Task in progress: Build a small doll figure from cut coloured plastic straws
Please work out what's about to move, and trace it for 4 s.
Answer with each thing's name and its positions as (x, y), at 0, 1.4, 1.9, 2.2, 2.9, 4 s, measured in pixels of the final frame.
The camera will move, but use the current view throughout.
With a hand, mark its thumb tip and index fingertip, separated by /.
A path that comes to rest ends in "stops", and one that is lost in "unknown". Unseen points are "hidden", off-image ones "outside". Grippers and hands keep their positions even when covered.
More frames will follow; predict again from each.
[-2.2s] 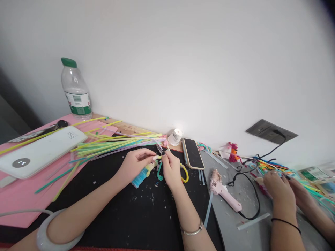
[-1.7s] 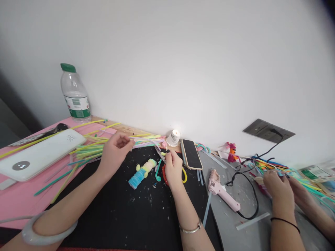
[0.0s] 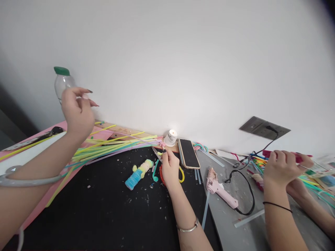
pale lilac pipe cleaner: hidden (159, 175) (154, 166) (149, 157) (152, 155) (154, 152)
small yellow-green pipe cleaner doll piece: (164, 151) (150, 155) (148, 150) (143, 148) (150, 152) (151, 152)
right hand: (180, 151)/(172, 155) (154, 155)/(154, 161) (147, 161)/(148, 165) (149, 159)/(145, 161) (152, 156)/(151, 166) (156, 153)/(152, 150)

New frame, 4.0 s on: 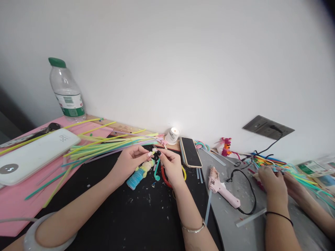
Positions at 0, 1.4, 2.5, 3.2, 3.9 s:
small yellow-green pipe cleaner doll piece: (153, 151) (152, 153) (152, 153) (151, 155) (149, 159)
right hand: (158, 152)/(154, 149) (157, 155)/(156, 155) stops

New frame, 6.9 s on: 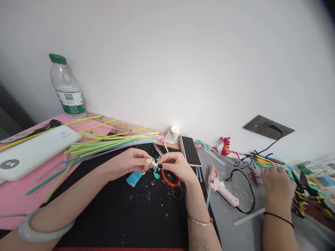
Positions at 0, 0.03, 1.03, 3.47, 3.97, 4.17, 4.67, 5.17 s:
pink hot glue gun: (220, 188) (220, 188) (217, 183) hidden hidden hidden (216, 173) (215, 173)
pale lilac pipe cleaner: (157, 165) (157, 165) (173, 158) stops
small yellow-green pipe cleaner doll piece: (152, 162) (152, 162) (165, 171) (155, 155) (155, 155) (154, 153) (138, 144) (143, 138)
left hand: (153, 161)/(153, 163) (152, 160)/(153, 161) (166, 172)/(165, 171) (156, 158)/(151, 158) (155, 157)/(150, 158) (154, 155)/(150, 154) (138, 148)/(136, 143) (144, 142)/(142, 139)
right hand: (159, 166)/(158, 164) (160, 166)/(159, 164) (220, 187)/(216, 178) unknown

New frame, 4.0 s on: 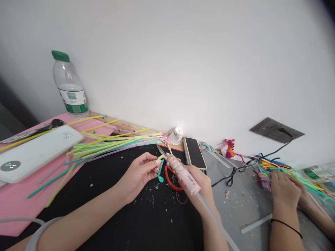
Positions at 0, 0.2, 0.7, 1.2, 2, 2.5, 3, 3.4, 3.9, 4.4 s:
pale lilac pipe cleaner: (181, 164) (181, 164) (181, 164) (181, 164) (170, 161) (172, 164) stops
small yellow-green pipe cleaner doll piece: (161, 158) (159, 157) (143, 147) (147, 141) (150, 148) (155, 153) (158, 158) stops
left hand: (160, 161)/(156, 162) (159, 159)/(155, 158) (143, 151)/(141, 146) (148, 144)/(147, 141) (153, 150)/(150, 148) (155, 155)/(154, 154) (157, 160)/(156, 159) stops

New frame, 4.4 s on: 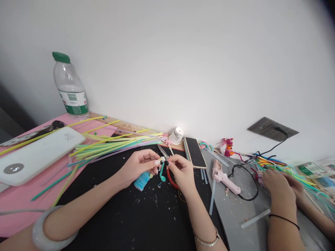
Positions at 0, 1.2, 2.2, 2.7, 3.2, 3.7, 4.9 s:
pale lilac pipe cleaner: (177, 164) (171, 162) (170, 162) (164, 158) stops
small yellow-green pipe cleaner doll piece: (162, 159) (161, 159) (158, 160) (156, 160) stops
left hand: (160, 161)/(159, 161) (162, 161)/(160, 160) (161, 165)/(159, 155) (157, 162)/(161, 158) stops

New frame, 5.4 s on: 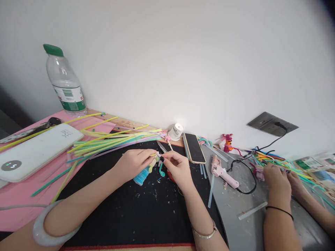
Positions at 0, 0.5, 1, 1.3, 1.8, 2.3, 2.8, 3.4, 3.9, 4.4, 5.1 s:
pale lilac pipe cleaner: (161, 155) (161, 156) (161, 155) (162, 154) (161, 155) (161, 155) (161, 154) (161, 154) (161, 156) (171, 150) (178, 144)
small yellow-green pipe cleaner doll piece: (153, 155) (153, 154) (153, 154) (154, 155) (155, 153) (157, 153) (157, 152) (158, 154) (158, 156) (160, 157) (161, 163)
left hand: (154, 157)/(157, 155) (156, 155)/(157, 156) (154, 154)/(158, 154) (152, 154)/(159, 152) (154, 153)/(158, 152) (158, 152)/(159, 155) (158, 150)/(160, 151) (159, 151)/(161, 152) (160, 154)/(159, 156) (160, 157)/(160, 157) (163, 170)/(163, 162)
right hand: (163, 159)/(160, 159) (162, 159)/(160, 159) (164, 157)/(162, 157) (164, 158)/(162, 158) (164, 159)/(161, 158) (164, 158)/(160, 158) (165, 158)/(161, 157) (167, 156)/(161, 156) (167, 155)/(161, 155) (168, 153)/(168, 158) (164, 157)/(171, 169)

